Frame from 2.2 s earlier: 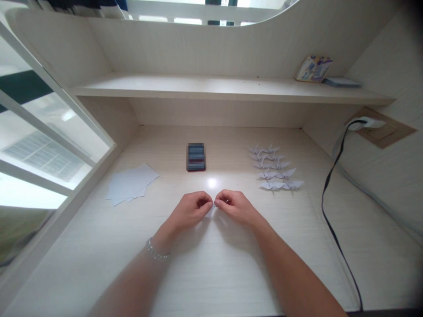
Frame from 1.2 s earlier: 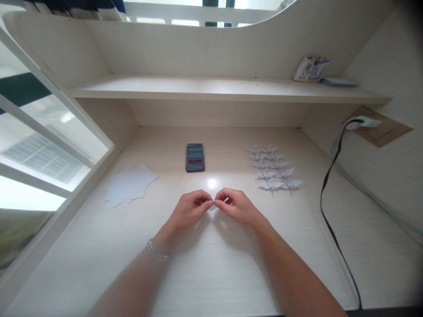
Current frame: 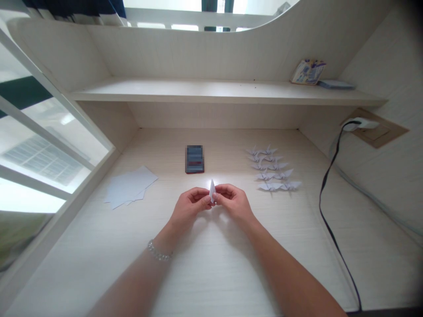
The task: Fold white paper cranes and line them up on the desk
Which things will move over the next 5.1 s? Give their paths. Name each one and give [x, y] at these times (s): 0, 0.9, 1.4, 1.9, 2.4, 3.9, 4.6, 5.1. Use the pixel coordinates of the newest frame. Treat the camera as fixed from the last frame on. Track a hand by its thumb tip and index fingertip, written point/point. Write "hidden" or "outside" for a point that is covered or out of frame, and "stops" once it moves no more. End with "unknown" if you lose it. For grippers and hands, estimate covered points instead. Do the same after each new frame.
folded white paper: [212, 192] [212, 191] [210, 191] [210, 193] [207, 196] [212, 202] stops
right hand: [215, 195]/[215, 191] [213, 196]/[216, 193] [210, 202]/[211, 195] [213, 197]/[211, 193] [210, 199]/[208, 199] [213, 196]/[211, 193] [214, 195]/[209, 194] [213, 196]/[208, 193]

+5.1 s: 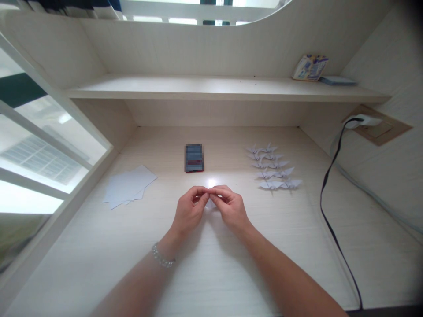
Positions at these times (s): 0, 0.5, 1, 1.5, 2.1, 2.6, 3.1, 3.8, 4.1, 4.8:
right hand: [213, 196]/[207, 193] [212, 196]/[212, 191] [213, 197]/[212, 192] [212, 197]/[209, 196] [215, 194]/[213, 194] [214, 195]/[215, 188] [209, 199]/[209, 198] [205, 201]/[208, 209] stops

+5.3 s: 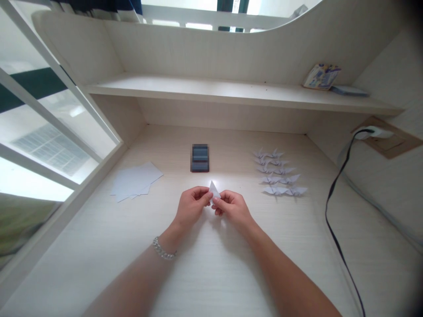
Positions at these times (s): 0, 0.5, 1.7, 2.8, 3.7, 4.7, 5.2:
left hand: [213, 194]/[213, 194] [217, 198]/[212, 185] [212, 199]/[213, 194] [214, 195]/[210, 191] [215, 195]/[214, 193] [208, 188]/[208, 187] [212, 192]/[211, 187]
right hand: [214, 198]/[214, 203] [220, 194]/[219, 186] [217, 199]/[218, 196] [214, 199]/[217, 204] [217, 194]/[216, 198] [218, 197]/[212, 189] [215, 198]/[213, 189]

